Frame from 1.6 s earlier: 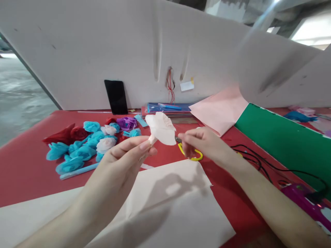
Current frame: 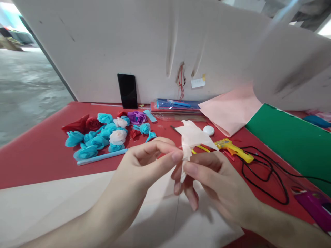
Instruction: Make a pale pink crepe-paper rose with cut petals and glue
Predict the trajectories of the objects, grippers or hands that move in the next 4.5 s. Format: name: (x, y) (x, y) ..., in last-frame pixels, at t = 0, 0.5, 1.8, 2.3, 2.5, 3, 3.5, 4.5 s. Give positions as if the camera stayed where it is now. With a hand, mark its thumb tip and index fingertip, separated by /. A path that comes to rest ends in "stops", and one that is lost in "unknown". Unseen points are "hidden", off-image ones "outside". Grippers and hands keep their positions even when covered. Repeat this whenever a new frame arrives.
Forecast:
pale pink crepe-paper rose: (192, 137) (191, 138) (189, 139) (189, 140) (189, 141) (189, 143) stops
left hand: (183, 154)/(183, 168) (181, 156)/(181, 163) (177, 152)/(179, 166) (183, 154)/(179, 164) (181, 157)/(180, 166) (181, 160)/(179, 164) (183, 158)/(185, 163) (181, 160)/(183, 170)
right hand: (183, 166)/(178, 184) (179, 165)/(177, 186) (180, 165)/(179, 187) (177, 168)/(181, 194) (177, 167)/(177, 192) (175, 171)/(175, 188) (173, 176)/(176, 181) (173, 178)/(176, 178)

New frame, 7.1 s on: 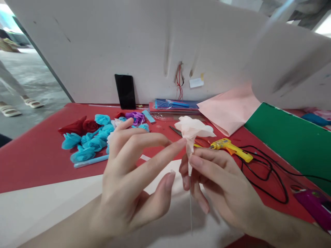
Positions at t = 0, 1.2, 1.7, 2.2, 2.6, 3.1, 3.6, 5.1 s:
pale pink crepe-paper rose: (193, 132) (191, 143) (186, 142) (191, 135) (189, 133) (186, 132) (187, 130) (192, 175)
left hand: (165, 166)/(201, 150) (162, 186)/(191, 151) (165, 210)/(194, 160) (148, 171)/(165, 169) (157, 140)/(170, 160) (159, 143)/(181, 151) (157, 140)/(181, 144) (170, 200)/(199, 177)
right hand: (188, 156)/(183, 178) (191, 175)/(196, 209) (189, 173)/(191, 200) (188, 161)/(189, 189) (188, 156)/(190, 173) (187, 144)/(186, 167) (188, 143)/(180, 164) (190, 133)/(179, 134)

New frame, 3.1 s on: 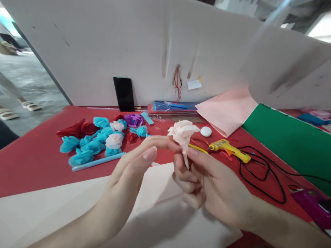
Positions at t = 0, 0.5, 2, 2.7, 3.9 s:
pale pink crepe-paper rose: (183, 134) (183, 133) (189, 176) (151, 109) (176, 138)
left hand: (156, 145)/(178, 153) (155, 142)/(178, 146) (167, 202)/(195, 179) (155, 138)/(162, 127) (175, 160)/(182, 162)
right hand: (184, 146)/(183, 169) (185, 145)/(177, 166) (187, 135)/(177, 135) (190, 124)/(189, 118) (180, 146)/(176, 145)

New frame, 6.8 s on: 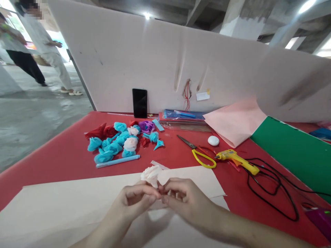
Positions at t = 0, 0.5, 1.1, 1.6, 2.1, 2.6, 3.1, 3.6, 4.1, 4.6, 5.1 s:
pale pink crepe-paper rose: (152, 176) (192, 142) (192, 136) (196, 131) (194, 133) (168, 149) (166, 161) (168, 163) (159, 153) (144, 140) (150, 144)
scissors with yellow and red handles: (195, 148) (195, 148) (195, 148) (195, 148) (195, 148) (195, 148) (198, 150) (200, 140) (204, 129) (206, 133) (213, 147)
left hand: (160, 193)/(161, 202) (175, 179)/(173, 185) (171, 157)/(167, 163) (181, 145)/(180, 142) (180, 139)/(179, 137) (175, 157)/(176, 159) (171, 168)/(169, 175) (173, 170)/(170, 176) (163, 158)/(162, 165) (152, 148)/(153, 140) (154, 153)/(162, 159)
right hand: (160, 197)/(156, 201) (186, 164)/(186, 177) (190, 149)/(186, 154) (194, 144)/(189, 149) (193, 145)/(187, 152) (188, 164)/(184, 163) (194, 151)/(194, 149) (194, 134)/(192, 132) (201, 126)/(205, 131) (210, 132)/(208, 134) (204, 136)/(203, 136)

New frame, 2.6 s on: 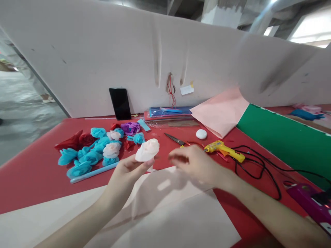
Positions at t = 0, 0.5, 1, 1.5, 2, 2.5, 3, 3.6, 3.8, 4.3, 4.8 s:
pale pink crepe-paper rose: (148, 151) (149, 164) (151, 166) (139, 157) (106, 148) (114, 152) (138, 170) (131, 164) (143, 175) (149, 179) (152, 178)
scissors with yellow and red handles: (182, 143) (185, 146) (186, 135) (185, 125) (179, 130) (188, 145) (192, 128) (172, 146) (176, 149) (173, 148) (175, 143)
left hand: (156, 159)/(159, 161) (154, 172)/(153, 179) (156, 173)/(154, 180) (144, 162)/(144, 169) (117, 156)/(119, 146) (121, 162)/(131, 167) (146, 172)/(144, 162) (133, 164)/(122, 165) (144, 175)/(133, 179) (147, 179)/(145, 178) (146, 178)/(150, 177)
right hand: (173, 163)/(169, 163) (182, 148)/(183, 145) (180, 131)/(179, 128) (182, 122)/(188, 127) (186, 128)/(186, 130) (180, 134)/(182, 133) (179, 136)/(179, 116) (161, 158)/(159, 148) (155, 169)/(160, 153) (153, 172)/(160, 167) (159, 161)/(162, 151)

